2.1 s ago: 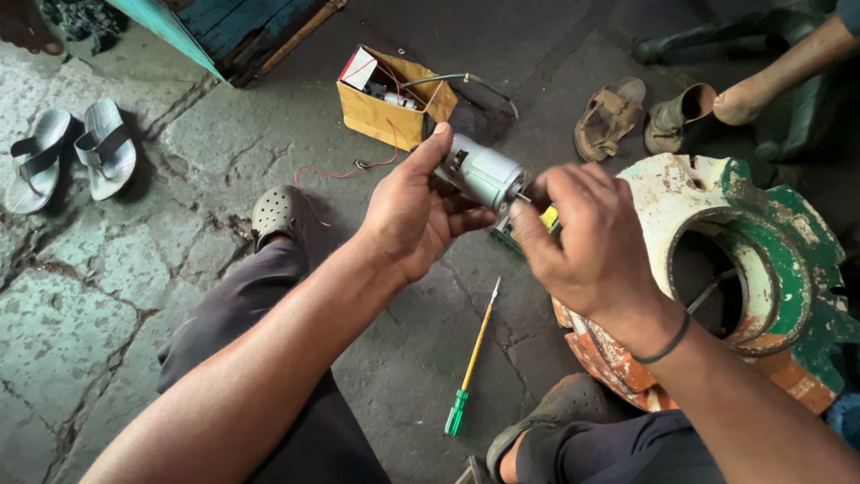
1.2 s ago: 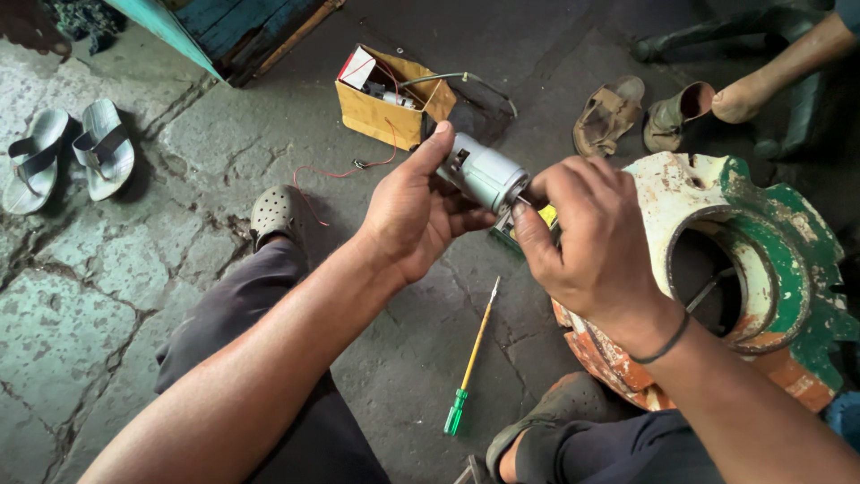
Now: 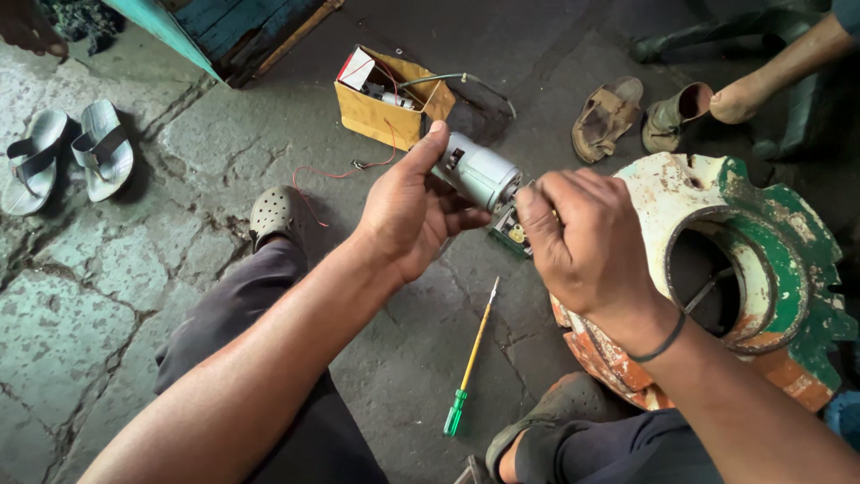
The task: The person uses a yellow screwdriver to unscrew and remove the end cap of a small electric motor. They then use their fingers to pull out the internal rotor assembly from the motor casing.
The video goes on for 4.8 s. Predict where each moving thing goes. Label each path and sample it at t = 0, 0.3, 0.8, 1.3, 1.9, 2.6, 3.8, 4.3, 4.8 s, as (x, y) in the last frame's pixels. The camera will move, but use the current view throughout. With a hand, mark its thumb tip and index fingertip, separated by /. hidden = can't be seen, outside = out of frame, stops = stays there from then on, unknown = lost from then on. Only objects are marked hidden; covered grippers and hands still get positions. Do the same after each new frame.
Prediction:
right hand: (514, 188)/(546, 218) (530, 198)/(538, 220) (514, 199)/(538, 217) (524, 185)/(520, 232) (514, 205)/(542, 208) (526, 196)/(521, 235) (523, 192)/(509, 235) (518, 206)/(540, 215) (512, 205)/(543, 214)

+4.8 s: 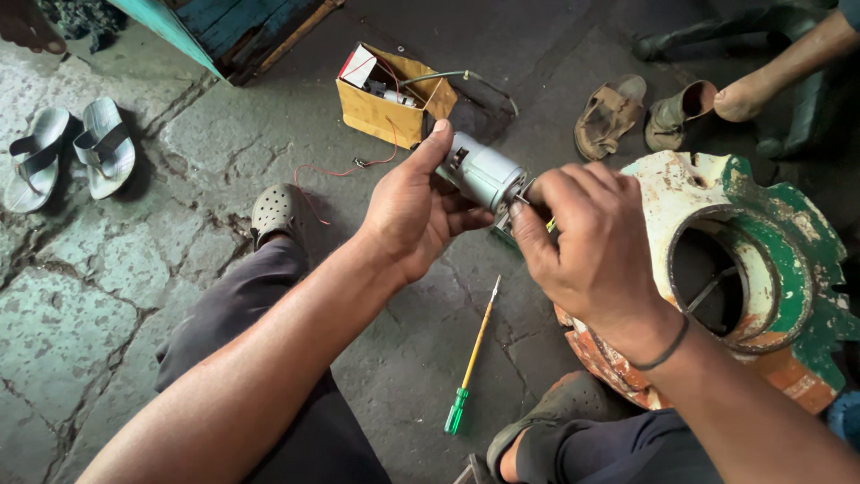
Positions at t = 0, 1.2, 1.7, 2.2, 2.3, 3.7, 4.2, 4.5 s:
right hand: (512, 205)/(543, 213) (516, 204)/(542, 210) (524, 205)/(516, 239) (528, 188)/(513, 212) (535, 197)/(524, 225) (530, 189)/(510, 235) (515, 214)/(542, 219) (521, 209)/(541, 226)

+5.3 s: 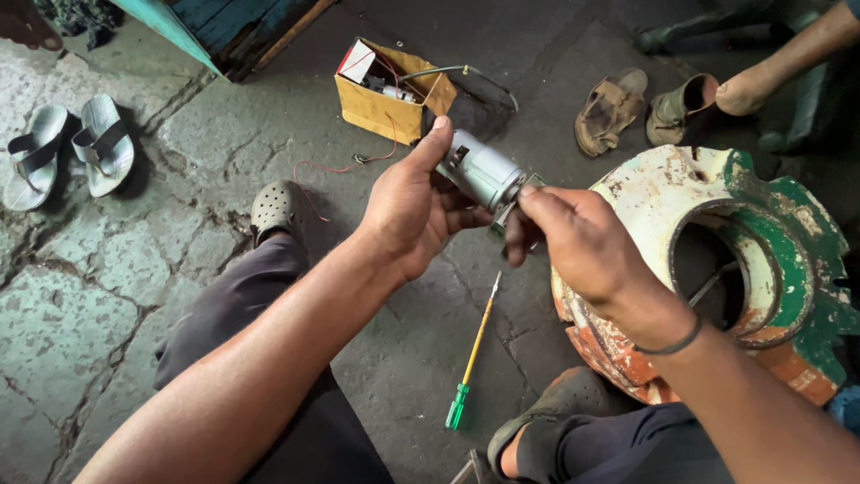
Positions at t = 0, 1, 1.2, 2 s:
left hand: (438, 121)/(471, 153) (437, 120)/(469, 153) (438, 121)/(471, 151) (515, 195)/(479, 131)
right hand: (521, 184)/(506, 228) (517, 213)/(544, 214) (524, 200)/(524, 233) (517, 220)/(523, 169)

